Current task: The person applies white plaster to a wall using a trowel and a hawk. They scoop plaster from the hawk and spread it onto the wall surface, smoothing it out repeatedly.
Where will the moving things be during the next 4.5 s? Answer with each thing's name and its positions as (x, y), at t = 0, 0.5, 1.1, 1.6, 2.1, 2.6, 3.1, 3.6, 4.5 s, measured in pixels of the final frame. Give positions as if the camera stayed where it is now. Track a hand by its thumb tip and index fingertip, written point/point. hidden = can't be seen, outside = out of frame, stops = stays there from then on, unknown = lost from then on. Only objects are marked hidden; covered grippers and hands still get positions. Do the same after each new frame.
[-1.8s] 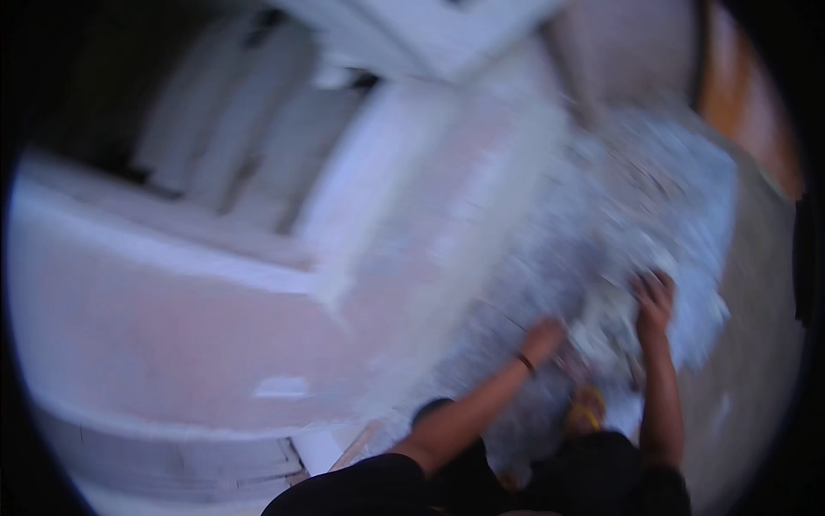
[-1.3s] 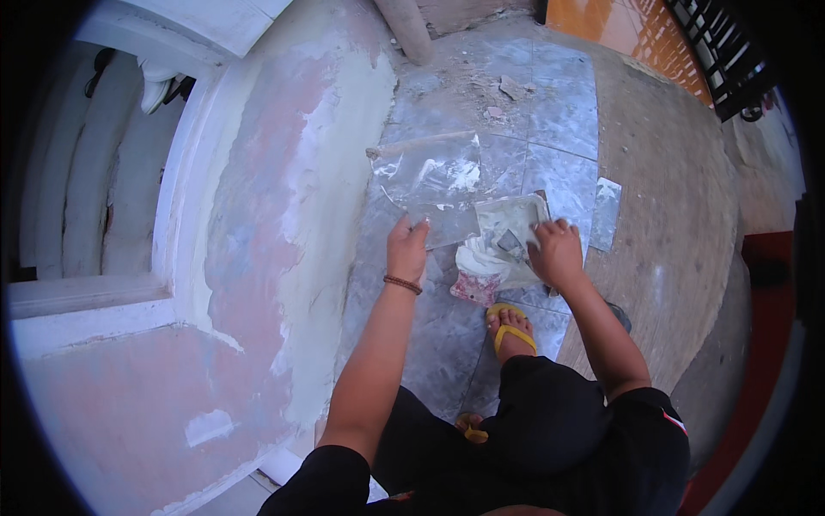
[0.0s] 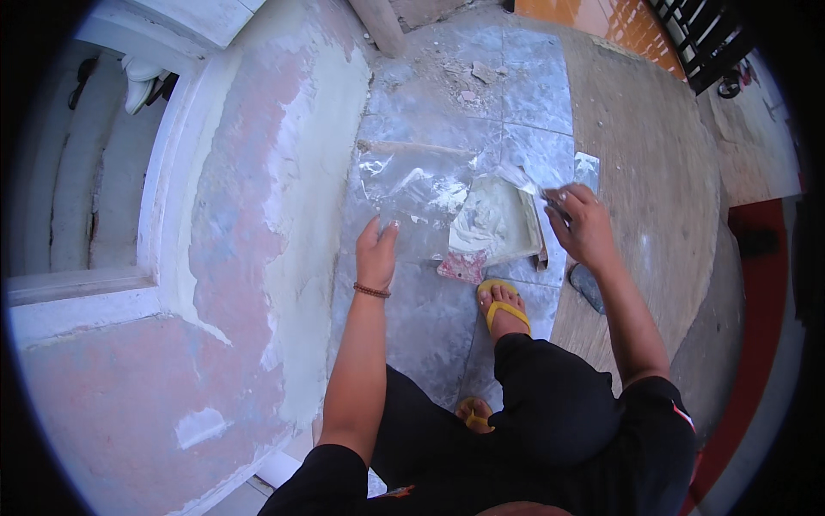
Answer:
thin rectangular metal sheet (hawk): (412, 196) (427, 167) (399, 150) (394, 156) (396, 144) (398, 140) (389, 142) (408, 147) (433, 108)
narrow putty knife with handle: (539, 192) (473, 148) (501, 120) (517, 174) (510, 175) (496, 168) (451, 134) (467, 105) (466, 102)
left hand: (396, 225)/(397, 215) (405, 203)/(404, 190) (368, 188)/(368, 172) (367, 191)/(387, 167) (374, 180)/(391, 157) (381, 176)/(397, 155) (370, 174)/(390, 154) (387, 175)/(406, 160) (410, 138)/(403, 128)
right hand: (556, 214)/(552, 198) (491, 157)/(483, 146) (501, 117)/(507, 117) (537, 189)/(525, 174) (529, 193)/(517, 178) (518, 182)/(511, 171) (470, 137)/(464, 133) (467, 106)/(465, 104) (479, 123)/(473, 103)

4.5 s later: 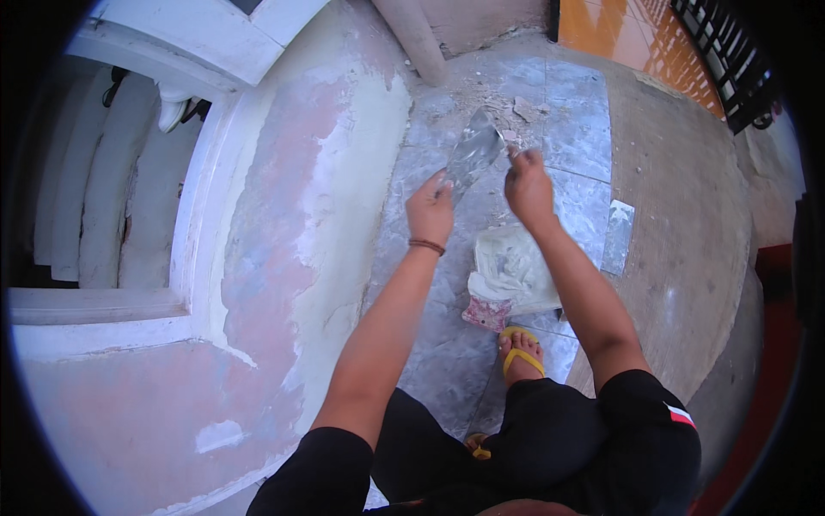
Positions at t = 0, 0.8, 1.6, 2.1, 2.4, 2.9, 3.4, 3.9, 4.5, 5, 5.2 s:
thin rectangular metal sheet (hawk): (472, 155) (405, 168) (423, 255) (438, 256) (424, 259) (414, 254) (501, 267) (547, 256) (531, 252) (525, 245) (525, 245)
narrow putty knife with handle: (507, 146) (535, 149) (589, 272) (564, 270) (565, 280) (556, 242) (560, 260) (593, 261) (572, 251) (494, 280) (483, 275)
wide red plaster spreader: (487, 306) (487, 306) (487, 306) (487, 306) (487, 306) (487, 306) (487, 306) (474, 299) (417, 295) (417, 301) (421, 302)
left hand: (447, 185)/(441, 173) (391, 212)/(381, 199) (389, 274)/(392, 264) (416, 276)/(415, 262) (395, 276)/(399, 266) (402, 287)/(406, 277) (468, 278)/(465, 270) (459, 305)/(460, 296) (404, 296)/(409, 291) (394, 294)/(401, 295) (399, 297)/(405, 303)
right hand: (517, 174)/(513, 152) (540, 156)/(549, 159) (588, 294)/(594, 282) (573, 295)/(580, 280) (577, 300)/(582, 282) (573, 260)/(575, 254) (539, 275)/(545, 279) (574, 270)/(580, 271) (566, 268)/(572, 267) (514, 273)/(515, 271) (495, 265)/(501, 263)

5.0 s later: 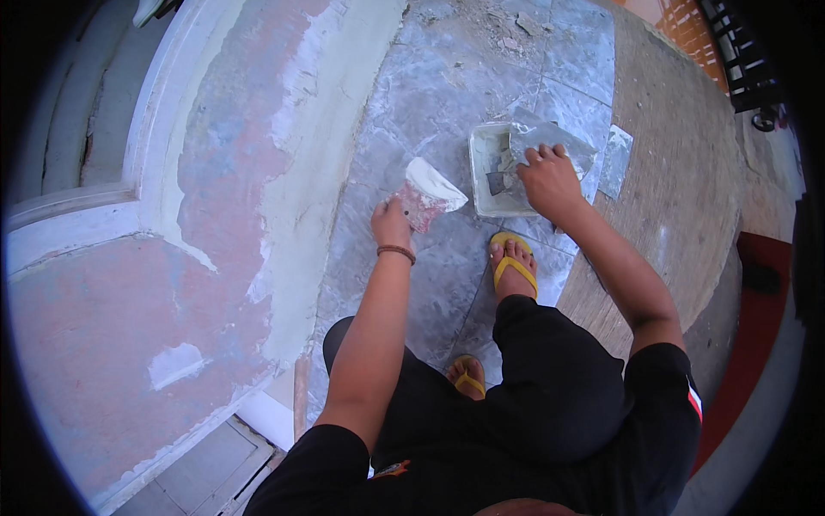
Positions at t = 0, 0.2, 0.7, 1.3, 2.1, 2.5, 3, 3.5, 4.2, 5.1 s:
narrow putty knife with handle: (512, 181) (500, 175) (501, 179) (505, 169) (512, 175) (514, 179) (540, 192) stops
wide red plaster spreader: (427, 199) (429, 201) (432, 209) (423, 196) (434, 186) (426, 164) (441, 157) (383, 43) outside outside
left hand: (395, 195)/(401, 197) (399, 199)/(404, 207) (407, 202)/(409, 210) (395, 195)/(401, 198) (405, 186)/(420, 177) (406, 190)/(409, 179) (452, 189)/(445, 175) (216, 140)/(207, 125) (156, 70)/(151, 68) (162, 64)/(154, 66)
right hand: (531, 179)/(530, 177) (510, 169)/(515, 168) (517, 180)/(516, 178) (522, 182)/(521, 165) (539, 196)/(528, 173) (534, 198)/(532, 178) (477, 187)/(472, 164) (439, 103)/(423, 86) (271, 27)/(256, 4) outside

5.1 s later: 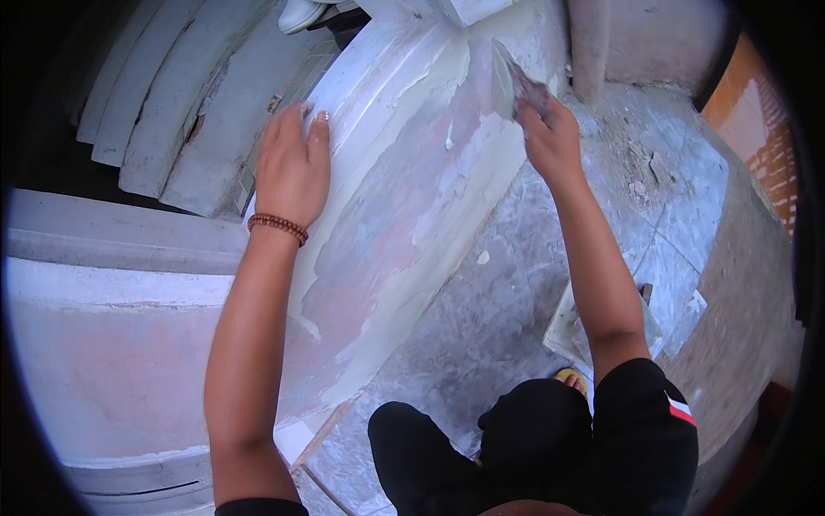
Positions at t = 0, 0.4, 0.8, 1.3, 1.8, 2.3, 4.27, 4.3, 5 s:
wide red plaster spreader: (518, 85) (419, 180) (481, 59) (422, 150) (483, 121) (475, 65) (335, 286) (335, 300) (311, 316)
left hand: (319, 120)/(304, 109) (319, 114)/(305, 105) (321, 111)/(307, 103) (313, 101)/(308, 106) (315, 98)/(310, 102) (315, 93)/(312, 103) (344, 402)/(360, 380) (354, 403)/(368, 385) (395, 400)/(392, 388)
right hand: (522, 105)/(515, 84) (440, 207)/(427, 178) (491, 82)/(482, 55) (449, 179)/(425, 148) (478, 140)/(483, 124) (477, 85)/(473, 62) (347, 311)/(324, 302) (342, 326)/(320, 320) (346, 331)/(310, 323)

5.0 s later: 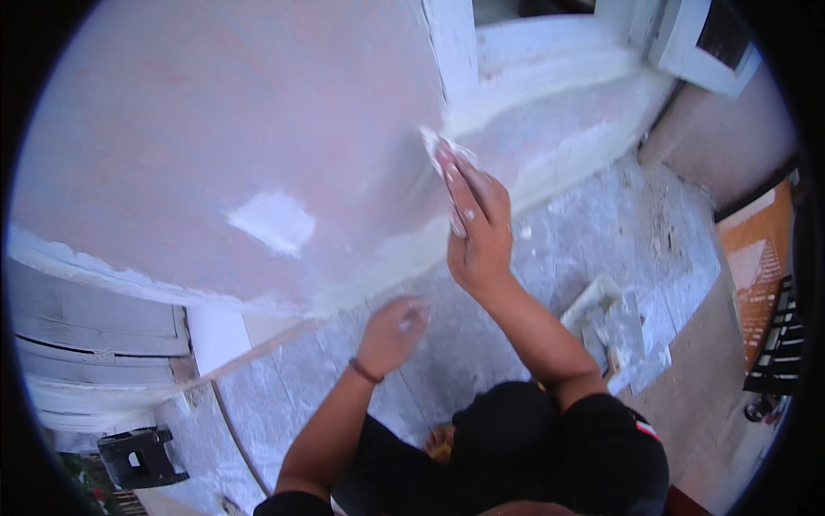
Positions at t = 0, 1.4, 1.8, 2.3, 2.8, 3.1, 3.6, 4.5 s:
wide red plaster spreader: (446, 161) (535, 324) (500, 156) (309, 61) (345, 23) (362, 16) (354, 27) (383, 132)
left hand: (425, 319)/(425, 306) (350, 413)/(349, 403) (289, 424)/(294, 414) (246, 403)/(257, 395) (251, 404)/(257, 397) (250, 395)/(257, 388) stops
right hand: (462, 201)/(455, 162) (595, 304)/(550, 298) (493, 179)/(504, 157) (270, 127)/(309, 49) (316, 88)/(358, 53) (328, 71)/(354, 3) (332, 83)/(367, 14) (349, 170)/(385, 85)

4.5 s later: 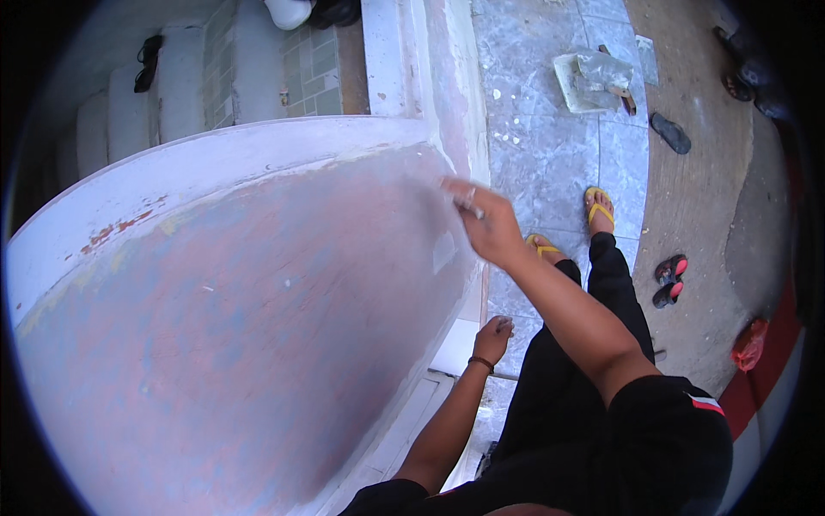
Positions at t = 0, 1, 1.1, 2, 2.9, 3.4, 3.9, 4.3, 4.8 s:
wide red plaster spreader: (450, 191) (446, 129) (425, 145) (366, 208) (390, 271) (545, 211) (582, 167) (577, 104) (531, 73)
left hand: (509, 324)/(510, 321) (507, 325)/(507, 322) (505, 324)/(505, 321) (503, 326)/(503, 321) (505, 331)/(504, 328) (502, 339)/(503, 335) (513, 308)/(514, 305) (560, 227)/(558, 224) (502, 120)/(494, 112)
right hand: (456, 210)/(432, 182) (458, 143)/(440, 130) (449, 156)/(430, 144) (411, 221)/(374, 208) (436, 269)/(403, 266) (555, 213)/(546, 203) (596, 165)/(594, 150) (588, 90)/(576, 89) (541, 69)/(531, 67)

